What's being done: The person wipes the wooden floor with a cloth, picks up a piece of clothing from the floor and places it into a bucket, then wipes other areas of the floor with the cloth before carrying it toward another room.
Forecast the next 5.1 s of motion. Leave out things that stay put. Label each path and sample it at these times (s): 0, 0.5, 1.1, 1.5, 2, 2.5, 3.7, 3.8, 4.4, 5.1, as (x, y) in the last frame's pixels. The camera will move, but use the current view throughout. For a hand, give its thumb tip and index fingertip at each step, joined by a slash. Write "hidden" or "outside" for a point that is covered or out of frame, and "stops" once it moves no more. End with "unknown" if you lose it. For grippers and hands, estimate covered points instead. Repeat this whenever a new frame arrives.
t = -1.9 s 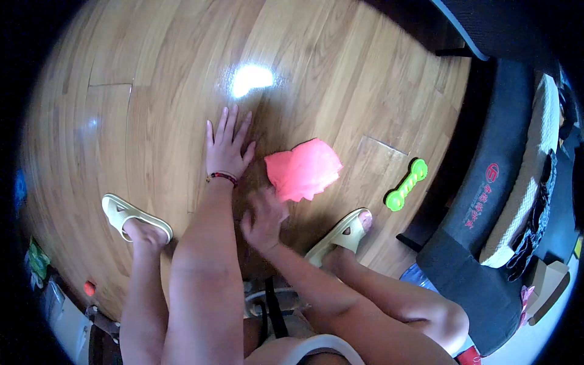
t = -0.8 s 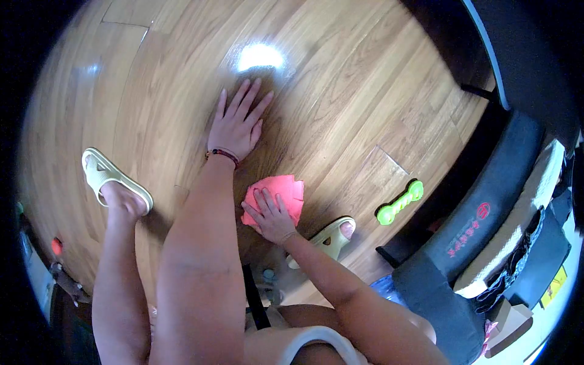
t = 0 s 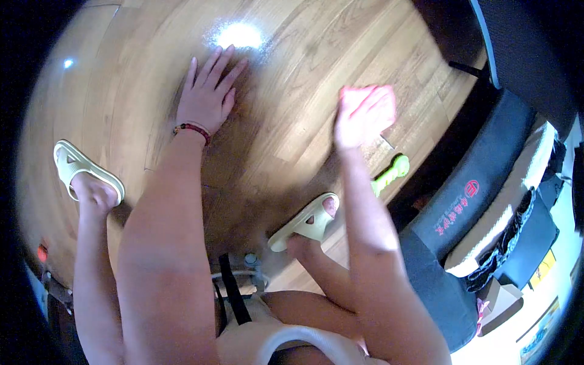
pink cleaning cloth: (370, 107) (317, 168) (324, 178) (324, 174) (324, 172) (355, 128) (433, 79) (413, 71) (440, 100) (349, 139)
right hand: (344, 96)/(382, 89) (287, 164)/(325, 153) (294, 174)/(328, 156) (295, 173)/(323, 156) (292, 171)/(323, 154) (336, 106)/(367, 105) (426, 66)/(431, 66) (399, 66)/(416, 56) (438, 88)/(449, 93) (328, 133)/(353, 118)

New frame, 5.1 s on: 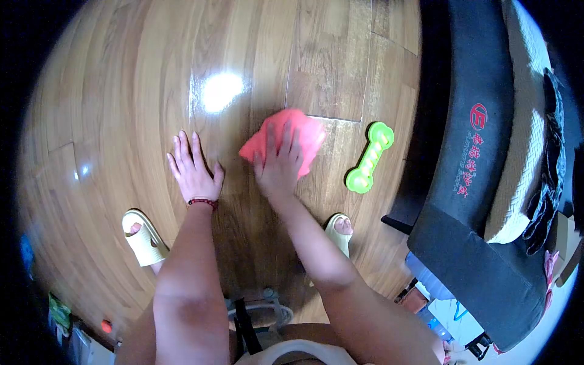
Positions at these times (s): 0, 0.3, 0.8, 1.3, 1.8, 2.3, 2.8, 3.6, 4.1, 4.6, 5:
pink cleaning cloth: (284, 141) (304, 116) (380, 155) (325, 84) (278, 202) (359, 98) (243, 224) (330, 175) (412, 153) (403, 55) (249, 51)
green bone-shaped dog toy: (370, 158) (370, 158) (372, 201) stops
right hand: (256, 149)/(268, 120) (284, 135)/(295, 104) (371, 152)/(392, 147) (301, 89)/(327, 69) (258, 210)/(271, 185) (348, 96)/(360, 81) (241, 234)/(232, 225) (320, 176)/(335, 162) (409, 144)/(404, 149) (391, 44)/(384, 45) (234, 80)/(232, 49)

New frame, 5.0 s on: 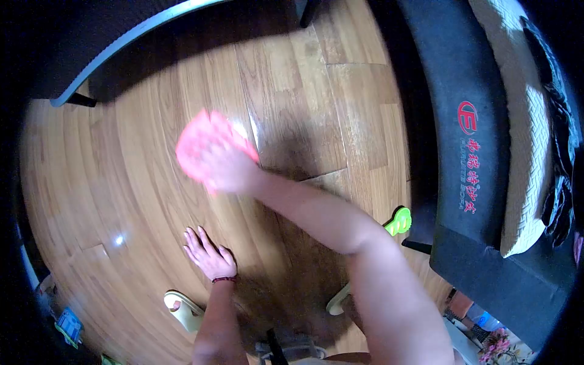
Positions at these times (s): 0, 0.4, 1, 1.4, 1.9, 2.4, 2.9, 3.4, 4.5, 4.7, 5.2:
pink cleaning cloth: (213, 147) (389, 152) (338, 214) (394, 199) (395, 224) (395, 233) (367, 232) (278, 251) (276, 319) (285, 353) outside
green bone-shaped dog toy: (393, 225) (393, 225) (393, 225) (418, 221) (429, 216) stops
left hand: (219, 246)/(198, 227) (218, 247)/(198, 227) (216, 246)/(197, 230) (216, 246)/(198, 232) (216, 245)/(199, 231) (216, 244)/(199, 231) (217, 244)/(200, 229) (219, 245)/(200, 230) outside/(210, 356) outside outside
right hand: (211, 178)/(196, 153) (376, 162)/(386, 146) (322, 230)/(345, 214) (386, 206)/(386, 204) (388, 225)/(398, 222) (388, 235)/(395, 234) (359, 244)/(373, 231) (272, 272)/(269, 256) (280, 335)/(274, 328) outside outside

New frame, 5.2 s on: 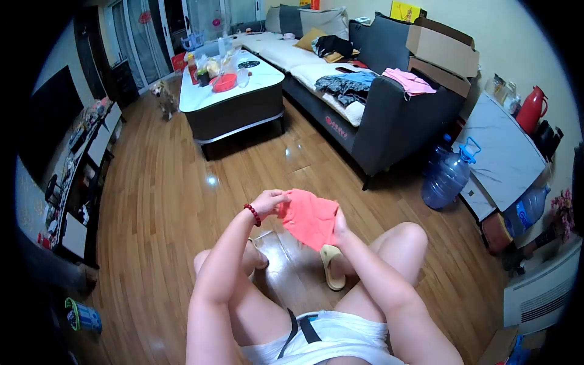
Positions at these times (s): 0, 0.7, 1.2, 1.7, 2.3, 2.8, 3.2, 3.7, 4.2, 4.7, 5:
pink cleaning cloth: (308, 218) (293, 259) (289, 255) (303, 207) (263, 196) (287, 238) (279, 185) (250, 231) (262, 205) (241, 223) (273, 246)
left hand: (289, 197)/(290, 201) (257, 259)/(250, 252) (248, 239)/(252, 229) (209, 240)/(213, 245) (219, 244)/(224, 251) (224, 245)/(229, 247) (221, 248)/(226, 250) (224, 245)/(228, 245) (221, 250)/(225, 251) (221, 247)/(226, 247) (226, 241)/(231, 240)
right hand: (330, 201)/(310, 203) (310, 245)/(311, 238) (278, 262)/(289, 248) (297, 208)/(305, 198) (257, 201)/(255, 192) (284, 252)/(281, 239) (274, 186)/(277, 175) (246, 242)/(240, 233) (258, 209)/(257, 198) (237, 231)/(230, 223) (274, 257)/(265, 252)

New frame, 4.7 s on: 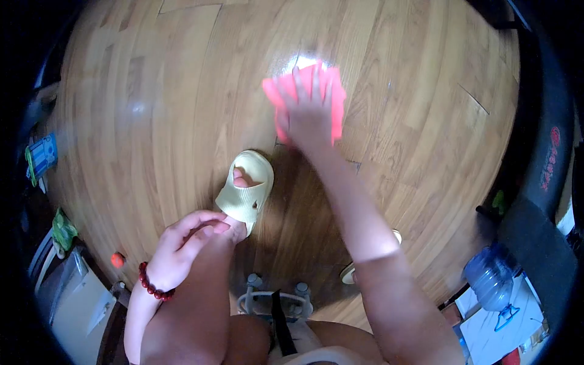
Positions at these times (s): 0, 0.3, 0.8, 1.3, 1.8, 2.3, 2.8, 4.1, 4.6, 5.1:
pink cleaning cloth: (306, 101) (329, 202) (426, 199) (406, 169) (462, 195) (457, 241) (457, 213) (478, 194) (479, 196) (463, 215)
left hand: (208, 230)/(222, 218) (225, 245)/(243, 227) (240, 277)/(267, 244) (304, 344)/(295, 294) outside/(429, 354) (409, 345)/(396, 322) (378, 312)/(361, 290) (384, 310)/(364, 286) (390, 310)/(375, 287) (392, 308)/(379, 287)
right hand: (282, 109)/(278, 81) (314, 212)/(307, 188) (430, 256)/(435, 229) (386, 194)/(406, 171) (454, 202)/(470, 196) (460, 231)/(466, 234) (451, 221)/(460, 213) (479, 193)/(486, 188) (473, 201)/(483, 193) (457, 218)/(466, 211)

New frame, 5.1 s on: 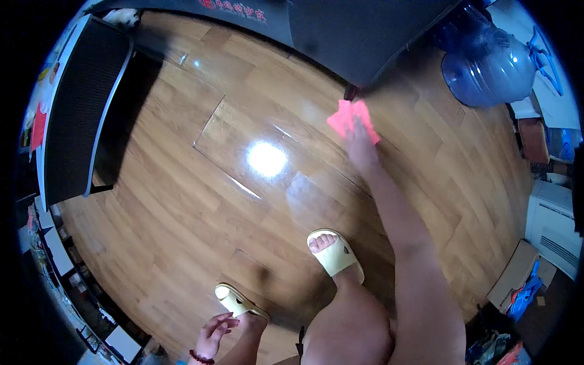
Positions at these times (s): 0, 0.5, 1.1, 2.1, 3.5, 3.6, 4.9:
pink cleaning cloth: (353, 121) (298, 213) (323, 180) outside outside outside outside
left hand: (225, 325)/(230, 315) (228, 329)/(235, 320) (238, 360)/(240, 347) outside outside outside outside
right hand: (349, 137)/(343, 120) (302, 223)/(292, 217) (332, 199)/(313, 188) outside outside outside outside

